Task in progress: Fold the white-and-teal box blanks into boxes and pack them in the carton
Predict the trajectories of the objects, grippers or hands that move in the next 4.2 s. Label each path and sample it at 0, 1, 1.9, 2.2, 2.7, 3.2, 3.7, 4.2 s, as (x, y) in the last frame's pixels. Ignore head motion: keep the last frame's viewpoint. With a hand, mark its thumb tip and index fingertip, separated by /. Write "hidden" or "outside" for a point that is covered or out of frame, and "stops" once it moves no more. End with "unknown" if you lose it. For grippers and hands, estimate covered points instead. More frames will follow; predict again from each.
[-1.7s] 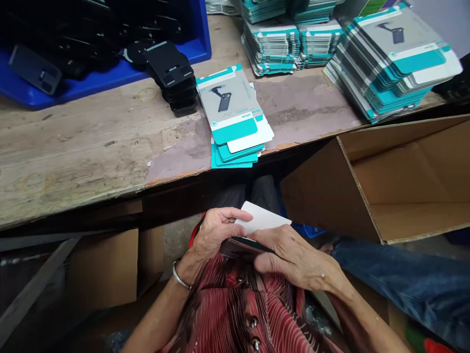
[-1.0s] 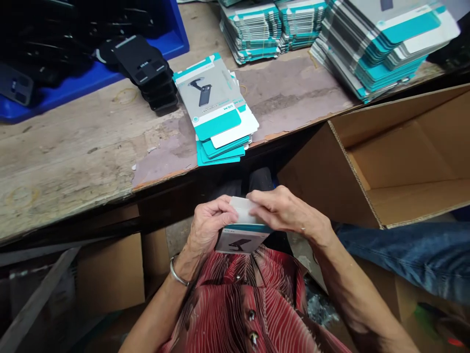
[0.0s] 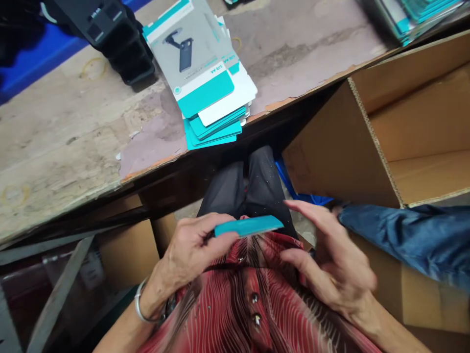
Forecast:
white-and-teal product box: (248, 230) (256, 254) (253, 266) (245, 238) (257, 229) (262, 236) (254, 237) (241, 215)
black folding phone stand: hidden hidden hidden (242, 237) (260, 224) (254, 231) (247, 238) hidden
left hand: (237, 232)/(241, 226) (245, 258)/(238, 239) (238, 254)/(236, 255) (232, 225)/(234, 233) (234, 228)/(252, 226) (245, 232)/(261, 230) (235, 239)/(241, 230) (227, 207)/(227, 194)
right hand: (282, 250)/(282, 216) (274, 261)/(280, 283) (265, 247)/(261, 253) (254, 223)/(262, 233) (265, 210)/(263, 217) (259, 235)/(263, 229) (251, 229)/(259, 230) (264, 198)/(254, 187)

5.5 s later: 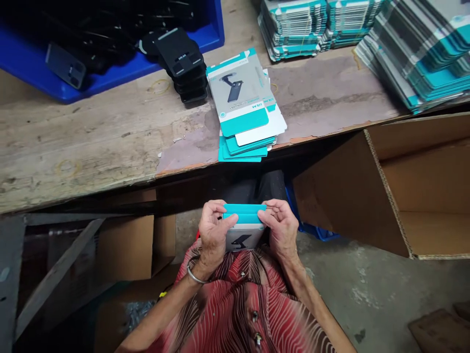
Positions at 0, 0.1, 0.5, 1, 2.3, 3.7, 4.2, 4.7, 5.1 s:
white-and-teal product box: (243, 228) (244, 231) (248, 233) (245, 237) (233, 228) (317, 97) stops
white-and-teal product box: (239, 96) (239, 96) (239, 96) (239, 96) (239, 96) (246, 66) (240, 227) (245, 230) (256, 224)
left hand: (235, 215)/(224, 212) (235, 219)/(223, 218) (236, 225)/(235, 230) (235, 226)/(222, 212) (220, 212)/(217, 216) (229, 59)/(210, 40) (224, 206)/(260, 209) (251, 227)/(266, 210) (273, 219)/(275, 210)
right hand: (258, 210)/(264, 207) (259, 217)/(266, 211) (264, 226)/(269, 222) (258, 230)/(264, 219) (247, 206)/(242, 208) (256, 77)/(275, 67) (258, 210)/(265, 204) (238, 199)/(271, 201) (267, 185)/(282, 188)

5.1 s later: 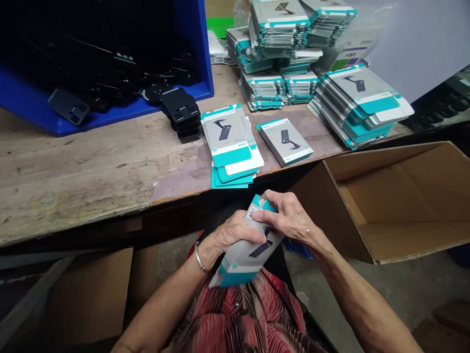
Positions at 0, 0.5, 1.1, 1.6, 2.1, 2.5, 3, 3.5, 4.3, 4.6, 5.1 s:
white-and-teal product box: (248, 246) (248, 234) (242, 236) (238, 239) (241, 246) (244, 246) (243, 240) (241, 240) (236, 243) (235, 246) (237, 249)
left hand: (262, 240)/(263, 231) (243, 227)/(236, 234) (236, 217)/(234, 215) (220, 207)/(222, 223) (227, 217)/(222, 228) (230, 226)/(232, 216) (225, 222)/(229, 211) (235, 216)/(235, 207) (232, 232)/(239, 233) (234, 233)/(236, 233) (234, 230)/(234, 236)
right hand: (255, 210)/(267, 211) (248, 205)/(256, 211) (251, 234)/(245, 237) (263, 209)/(255, 204) (263, 218)/(261, 207) (262, 231)/(263, 209) (266, 220)/(258, 217) (256, 222)/(252, 215) (251, 234)/(246, 233) (247, 230)/(244, 233) (246, 229)/(243, 232)

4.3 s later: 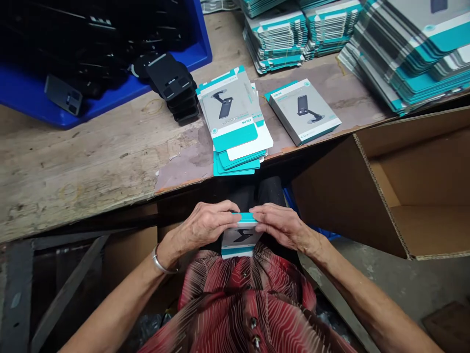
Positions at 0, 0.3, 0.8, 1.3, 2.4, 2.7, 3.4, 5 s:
white-and-teal product box: (240, 234) (240, 238) (243, 239) (243, 240) (250, 255) (249, 251) (241, 246) (246, 245)
left hand: (236, 225)/(243, 224) (239, 225)/(241, 225) (239, 220)/(239, 227) (237, 236)/(239, 228) (231, 285)/(259, 258) (237, 273)/(265, 237) (242, 254)/(238, 244) (236, 235)/(237, 243)
right hand: (257, 226)/(251, 225) (252, 222)/(249, 224) (251, 219)/(248, 222) (250, 235)/(244, 223) (254, 258)/(260, 269) (253, 256)/(264, 273) (247, 241)/(247, 246) (257, 236)/(250, 238)

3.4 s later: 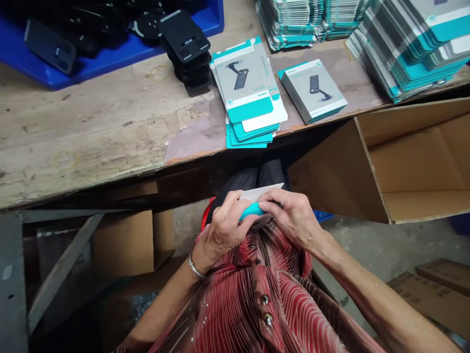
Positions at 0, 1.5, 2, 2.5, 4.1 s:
white-and-teal product box: (256, 207) (259, 208) hidden hidden (268, 210)
left hand: (257, 213)/(253, 205) (251, 197)/(250, 207) unknown
right hand: (261, 202)/(261, 208) (269, 200)/(261, 203) (209, 81)/(225, 82) outside/(178, 3) (270, 230)/(262, 229)

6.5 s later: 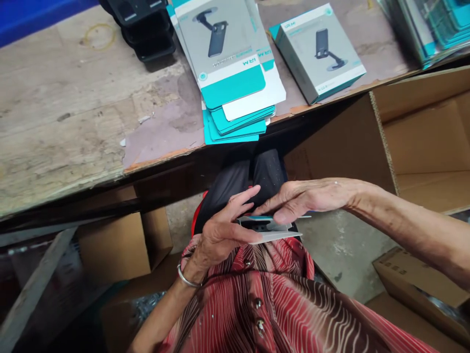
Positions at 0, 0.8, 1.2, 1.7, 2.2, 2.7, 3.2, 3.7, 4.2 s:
white-and-teal product box: (268, 229) (276, 233) (253, 225) (259, 226) (266, 230) (263, 230) (260, 228) (253, 216) (243, 215)
black folding phone stand: (266, 225) hidden hidden hidden hidden (259, 236) (255, 233) hidden hidden
left hand: (254, 238)/(258, 242) (263, 240)/(266, 205) (254, 207)/(256, 197) (260, 213)/(262, 215) (273, 222)/(282, 217) (247, 236)/(247, 227) (246, 224)/(243, 216) (238, 205)/(232, 188) (231, 195)/(233, 191)
right hand: (270, 224)/(273, 233) (265, 233)/(274, 220) (253, 208)/(262, 208) (269, 214)/(278, 217) (269, 225)/(275, 218) (267, 222)/(276, 225) (265, 229)/(276, 232) (274, 203)/(275, 186) (257, 191)/(254, 193)

